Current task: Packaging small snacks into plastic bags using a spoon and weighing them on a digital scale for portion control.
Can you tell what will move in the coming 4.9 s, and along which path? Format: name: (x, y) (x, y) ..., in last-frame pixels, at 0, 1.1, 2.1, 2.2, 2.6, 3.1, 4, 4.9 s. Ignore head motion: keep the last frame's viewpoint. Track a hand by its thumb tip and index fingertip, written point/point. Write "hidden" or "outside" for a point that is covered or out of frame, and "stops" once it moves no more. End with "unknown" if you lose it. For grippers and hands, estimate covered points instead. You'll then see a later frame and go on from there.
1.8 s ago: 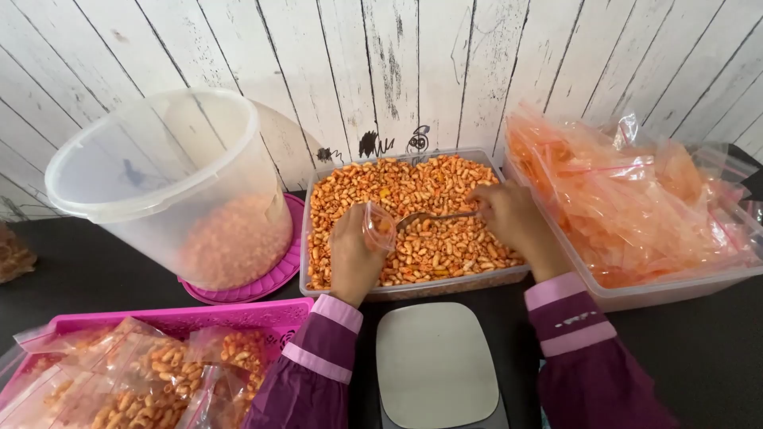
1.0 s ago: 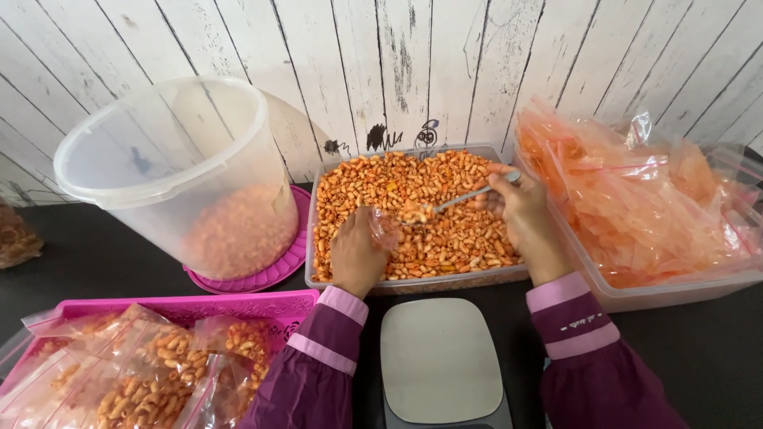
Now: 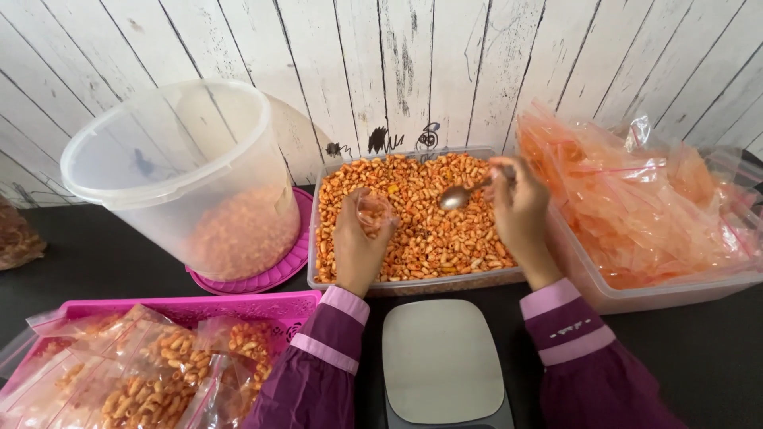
metal spoon: (473, 187) (456, 179) (448, 216) stops
small clear zip bag: (374, 214) (386, 219) (403, 249) (418, 256) (439, 337) (436, 348) (435, 349) (335, 340)
left hand: (394, 215)/(368, 191) (406, 222)/(388, 186) (383, 209)/(413, 173) (400, 215)/(421, 182) (419, 317)/(427, 289) (398, 313)/(385, 282) (402, 320)/(394, 289) (305, 321)/(308, 320)
right hand: (497, 169)/(493, 163) (492, 165)/(486, 148) (410, 228)/(406, 217) (422, 229)/(421, 218) (452, 309)/(450, 298) (481, 296)/(478, 274) (452, 307)/(445, 288) (415, 248)/(419, 243)

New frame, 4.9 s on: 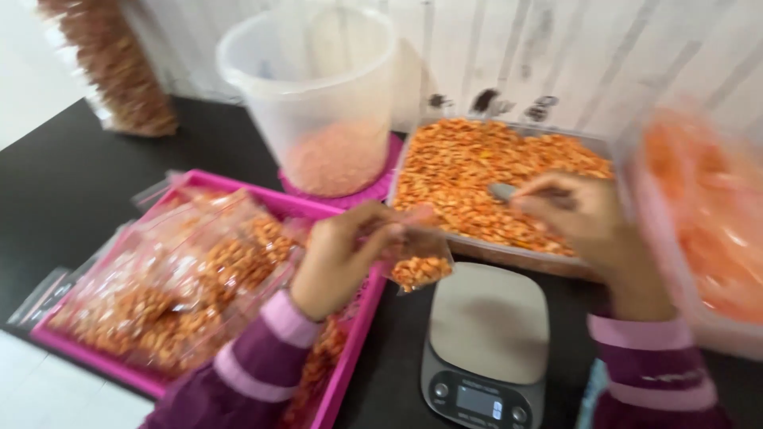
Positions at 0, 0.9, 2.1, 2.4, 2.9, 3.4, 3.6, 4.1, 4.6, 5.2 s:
small clear zip bag: hidden hidden outside outside outside outside (671, 134) (532, 156) (533, 168) (501, 172)
left hand: (401, 230)/(402, 230) (321, 239)/(304, 201) (561, 210)/(573, 193) (565, 217)/(579, 205) outside outside (647, 154)/(643, 139) (525, 174)/(521, 169) (523, 184)/(521, 181) (521, 180)/(511, 184)
right hand: (514, 203)/(518, 200) (548, 194)/(551, 196) outside outside outside outside (700, 139)/(681, 142) (550, 168)/(542, 172) (568, 170)/(569, 174) (494, 199)/(499, 185)

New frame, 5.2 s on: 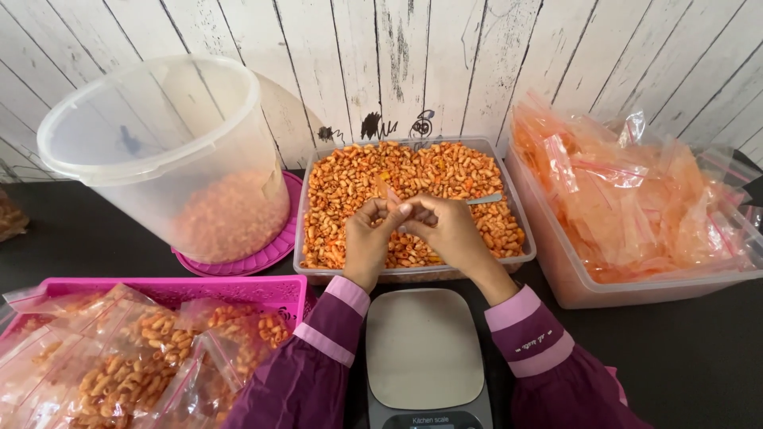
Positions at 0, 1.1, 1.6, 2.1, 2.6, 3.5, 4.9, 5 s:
metal spoon: (472, 201) (472, 201) (472, 201) (447, 205) (490, 174) (457, 184) (477, 181) (472, 176)
small clear zip bag: (391, 200) (406, 211) (403, 222) (394, 218) (382, 211) (385, 217) (382, 209) (385, 209)
left hand: (411, 203)/(404, 208) (397, 211)/(388, 219) (424, 224)/(411, 193) (408, 223)/(401, 205) (393, 217)/(389, 202) (409, 225)/(385, 206) (403, 219)/(390, 190) (407, 221)/(393, 189)
right hand: (391, 229)/(392, 214) (422, 215)/(413, 213) (423, 223)/(403, 225) (488, 209)/(476, 199) (507, 154)/(497, 147) (503, 161)/(501, 148) (521, 160)/(524, 148) (514, 154)/(517, 139)

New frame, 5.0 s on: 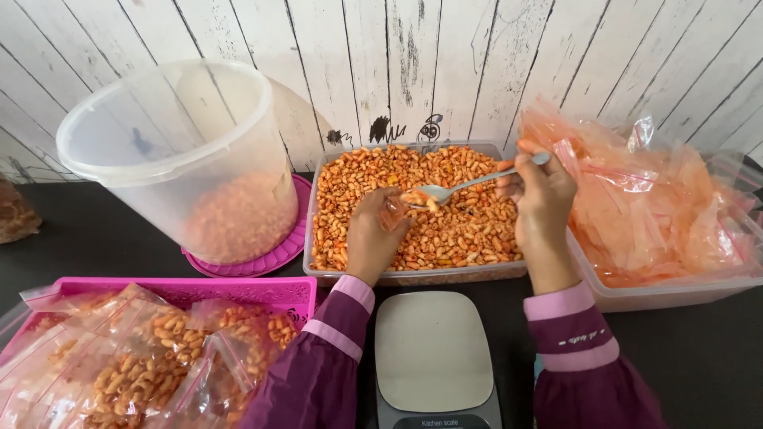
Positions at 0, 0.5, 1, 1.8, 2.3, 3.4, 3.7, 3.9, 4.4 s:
metal spoon: (479, 180) (467, 172) (468, 208) (475, 205) stops
small clear zip bag: (392, 212) (390, 209) (404, 229) (406, 188) (431, 265) (429, 351) stops
left hand: (414, 224)/(401, 192) (410, 211)/(397, 182) (388, 192)/(415, 179) (427, 212)/(414, 196) (429, 246)/(428, 235) (392, 318)/(388, 277) (394, 318)/(391, 279) (396, 323)/(396, 286) (414, 329)/(402, 276)
right hand: (522, 158)/(525, 143) (508, 158)/(509, 137) (487, 183)/(507, 149) (413, 221)/(416, 202) (443, 242)/(441, 228) (478, 287)/(472, 279) (463, 296)/(458, 286) (439, 309)/(436, 293) (423, 324)/(416, 309)

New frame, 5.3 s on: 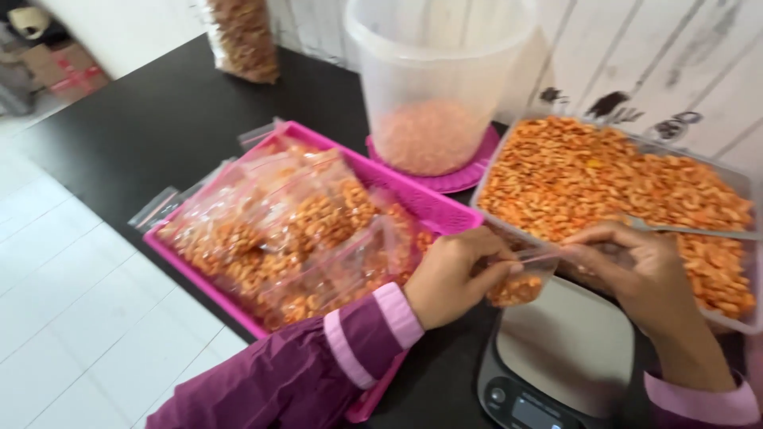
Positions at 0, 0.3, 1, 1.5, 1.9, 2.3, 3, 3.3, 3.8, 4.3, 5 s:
small clear zip bag: (520, 279) (407, 297) hidden hidden hidden hidden hidden hidden hidden hidden hidden
small clear zip bag: hidden hidden hidden hidden hidden hidden outside outside (704, 195) (674, 182) (626, 194)
left hand: (515, 266)/(509, 270) (395, 278)/(406, 274) (548, 274)/(564, 253) (656, 253)/(669, 242) (667, 256)/(682, 249) outside outside outside (672, 209)/(673, 197) (649, 202)/(645, 196) (607, 200)/(594, 209)
right hand: (564, 251)/(569, 251) (576, 245)/(576, 241) (713, 217)/(712, 225) outside outside outside outside outside (745, 207)/(740, 196) (617, 210)/(631, 206) (623, 217)/(615, 215)

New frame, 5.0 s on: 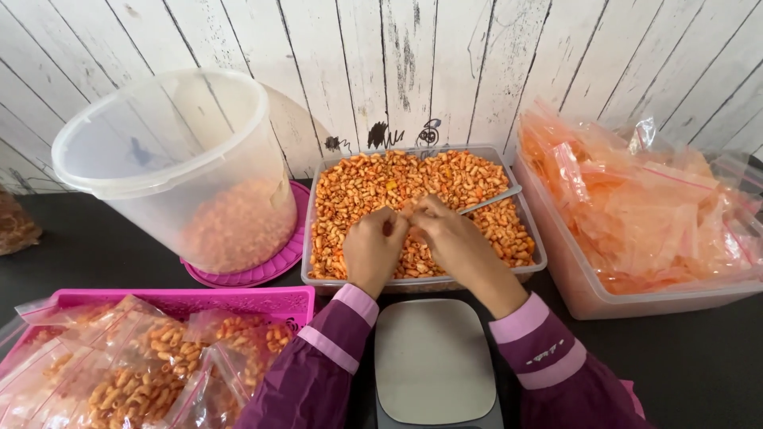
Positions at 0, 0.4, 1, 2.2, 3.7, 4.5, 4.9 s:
metal spoon: (483, 204) (483, 204) (483, 204) (455, 199) (467, 196) (443, 195) (473, 181)
small clear zip bag: (410, 212) (410, 212) (414, 230) (382, 216) (389, 221) stops
left hand: (403, 221)/(399, 232) (408, 223)/(403, 228) (426, 234)/(421, 205) (396, 222)/(385, 205) (405, 234)/(390, 211) (409, 237)/(393, 213) (417, 232)/(398, 205)
right hand: (416, 234)/(409, 235) (424, 232)/(414, 227) (420, 231)/(415, 223) (478, 173)/(468, 179) (495, 172)/(487, 166) (472, 171)/(465, 161) (520, 158)/(516, 146)

